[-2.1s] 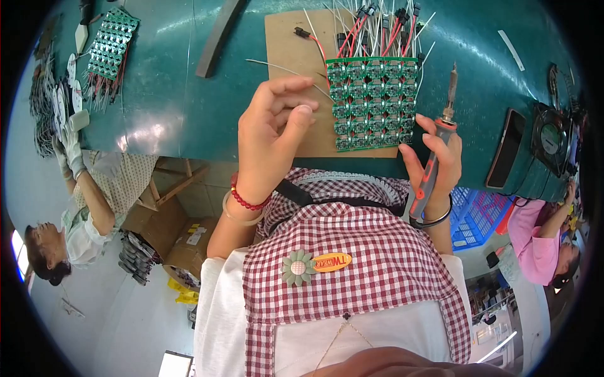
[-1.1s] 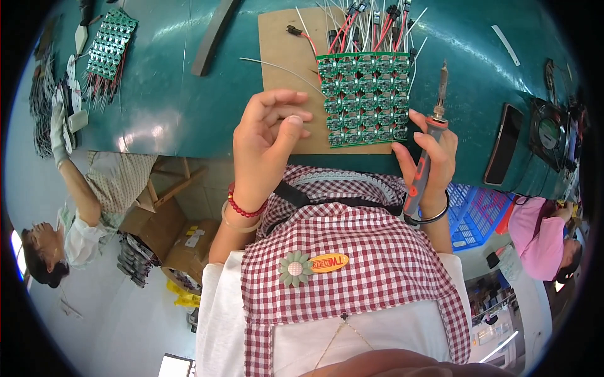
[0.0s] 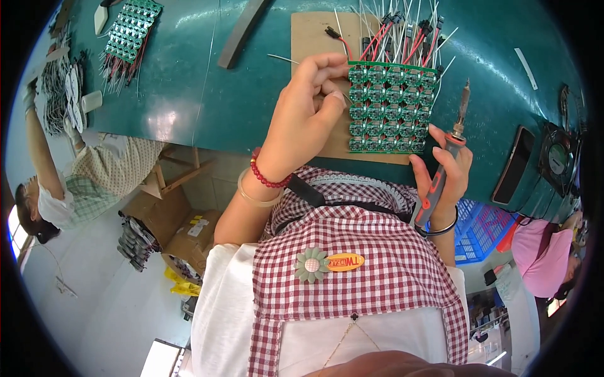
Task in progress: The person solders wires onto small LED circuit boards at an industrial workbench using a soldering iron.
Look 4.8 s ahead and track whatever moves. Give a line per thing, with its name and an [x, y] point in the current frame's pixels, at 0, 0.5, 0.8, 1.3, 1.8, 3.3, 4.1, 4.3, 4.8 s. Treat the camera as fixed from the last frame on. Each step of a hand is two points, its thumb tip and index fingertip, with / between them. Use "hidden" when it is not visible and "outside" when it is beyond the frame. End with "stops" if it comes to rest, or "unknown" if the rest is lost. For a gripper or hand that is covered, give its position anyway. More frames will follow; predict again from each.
grey and red soldering iron: [450, 156] [450, 156] [450, 156] [449, 156] [449, 154] [453, 157] [461, 155] stops
left hand: [338, 94]/[339, 61] [340, 96]/[344, 61] [340, 94]/[337, 59] [344, 89]/[337, 56] [348, 89]/[338, 53] [331, 79]/[322, 50] [317, 115]/[322, 102] [293, 116]/[297, 106] [271, 105]/[277, 95]
right hand: [413, 154]/[435, 150] [413, 154]/[437, 150] [413, 154]/[437, 150] [412, 154]/[437, 148] [413, 154]/[436, 149] [418, 154]/[442, 151] [427, 154]/[451, 148] [428, 153]/[454, 147] [434, 156]/[456, 148]

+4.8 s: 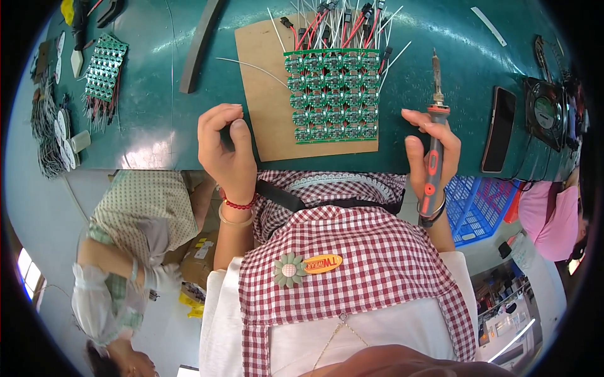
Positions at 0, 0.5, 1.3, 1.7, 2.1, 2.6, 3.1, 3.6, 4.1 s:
grey and red soldering iron: [438, 132] [504, 116] [463, 67] [471, 62] [487, 70] [503, 113] [499, 125] [498, 127] [496, 130]
left hand: [234, 120]/[237, 109] [238, 120]/[241, 110] [273, 138]/[278, 124] unknown
right hand: [405, 138]/[426, 124] [521, 120]/[508, 101] [463, 61]/[460, 62] [474, 58]/[471, 58] [496, 69]/[487, 63] [515, 117]/[506, 103] [511, 130]/[503, 118] [510, 132]/[503, 118] [509, 137]/[502, 122]

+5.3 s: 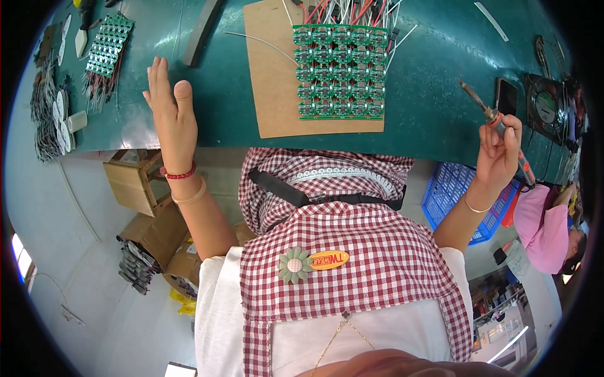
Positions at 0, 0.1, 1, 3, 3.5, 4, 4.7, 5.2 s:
green circuit board panel with wires: [341, 72] [341, 72] [341, 72] [349, 76] [350, 78] [359, 74] [347, 58] [239, 54]
grey and red soldering iron: [499, 126] [500, 126] [499, 122] [498, 118] [496, 115] [502, 115] [521, 121] [523, 102]
left hand: [184, 79]/[164, 58] [186, 79]/[166, 58] [184, 84]/[164, 61] [324, 127]/[335, 30] [320, 129]/[329, 28] [330, 130]/[336, 26] [313, 139]/outside [266, 134]/[113, 50]
right hand: [511, 131]/[505, 119] [511, 130]/[505, 118] [511, 126]/[504, 114] [509, 121]/[502, 109] [507, 118]/[500, 106] [512, 116]/[505, 104] [531, 122]/[524, 108] [534, 106]/[528, 93]

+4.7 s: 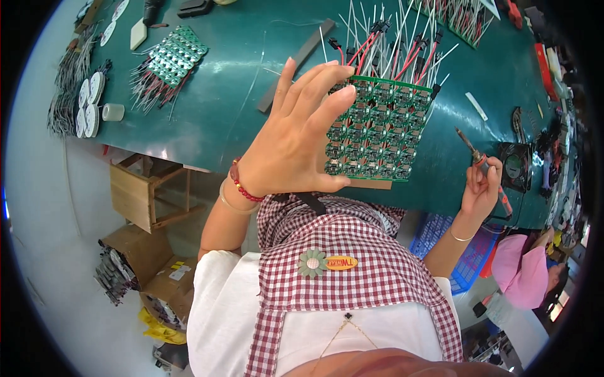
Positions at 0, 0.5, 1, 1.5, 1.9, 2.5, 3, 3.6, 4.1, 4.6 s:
green circuit board panel with wires: [376, 127] [334, 112] [134, 47] [151, 58] stops
grey and red soldering iron: [484, 168] [485, 158] [487, 151] [545, 252] [559, 208] [546, 153] stops
brown cardboard sheet: [370, 185] [370, 185] [370, 185] [370, 185] [370, 185] [391, 150] [420, 166] [432, 175] stops
green circuit board panel with wires: [467, 21] [467, 21] [467, 21] [467, 21] [467, 21] [467, 21] [467, 21] [467, 20] [500, 47] [486, 62]
left hand: [341, 174]/[362, 91] [314, 165]/[293, 86] [169, 57]/[99, 67] [330, 24]/outside [378, 65]/[386, 44] [347, 132]/[359, 89] [407, 174]/[424, 131] unknown
right hand: [494, 168]/[488, 159] [496, 155]/[492, 147] [497, 145]/[490, 137] [545, 230]/[545, 225] [557, 200]/[554, 196] [536, 153]/[531, 145] [466, 44]/[504, 55] [449, 30]/[488, 33] [483, 55]/[524, 64] [474, 92]/[527, 72]

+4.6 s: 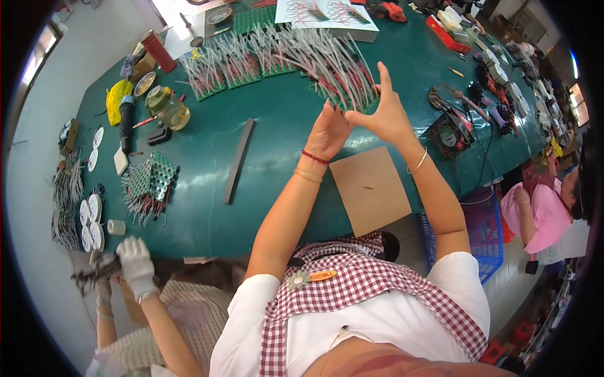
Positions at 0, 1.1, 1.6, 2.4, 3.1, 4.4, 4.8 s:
brown cardboard sheet: [370, 190] [364, 185] [358, 175] [292, 161] [292, 160] [285, 164] [286, 166]
green circuit board panel with wires: [346, 87] [271, 165] [244, 177] [250, 176] [249, 171] [239, 155] [237, 157]
left hand: [326, 103]/[344, 88] [235, 181]/[275, 126] [214, 191]/[252, 137] [239, 180]/[272, 148] [254, 184]/[292, 150] [266, 179]/[294, 147] [271, 178]/[292, 146]
right hand: [349, 113]/[384, 64] [376, 192]/[399, 164] [359, 183]/[380, 145] [291, 184]/[320, 114] [293, 186]/[325, 112] [294, 177]/[289, 147] [295, 174]/[285, 152]

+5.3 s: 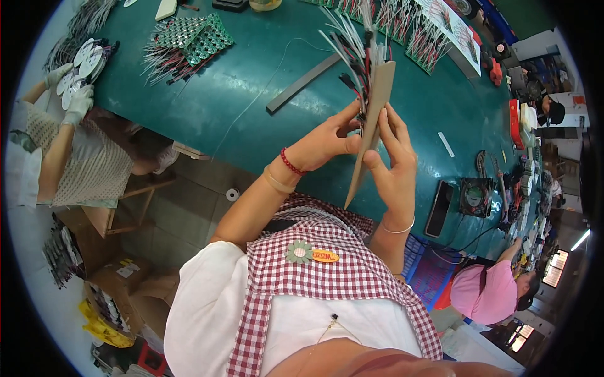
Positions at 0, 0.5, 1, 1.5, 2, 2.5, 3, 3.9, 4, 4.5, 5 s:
grey and red soldering iron: [501, 184] [501, 184] [501, 184] [501, 184] [501, 184] [501, 184] [501, 184] [495, 226] [455, 183] [390, 138] [386, 145]
brown cardboard sheet: [374, 127] [378, 154] [347, 153] stops
green circuit board panel with wires: [364, 104] [373, 132] [366, 141] [362, 138] [363, 136] [362, 137] [360, 137] [354, 133] [355, 136] [359, 139] [360, 147]
long dark metal bar: [305, 82] [305, 82] [305, 82] [310, 78] [319, 71] [366, 98] [371, 107] stops
left hand: [366, 142]/[369, 100] [383, 163]/[365, 101] [378, 160]/[362, 122] [364, 154]/[346, 145] [358, 151]/[348, 141] [374, 162]/[357, 120] [369, 160]/[342, 125] [353, 163]/[330, 123] [357, 160]/[337, 123] [360, 160]/[355, 119] [295, 40]/[294, 35]
right hand: [358, 150]/[380, 110] [408, 156]/[375, 132] [398, 150]/[375, 160] [291, 75]/[309, 96] [309, 63]/[313, 71] [362, 103]/[371, 106] [493, 170]/[489, 163] [494, 211]/[495, 211] [435, 185]/[456, 184] [369, 156]/[386, 137] [367, 158]/[386, 139]

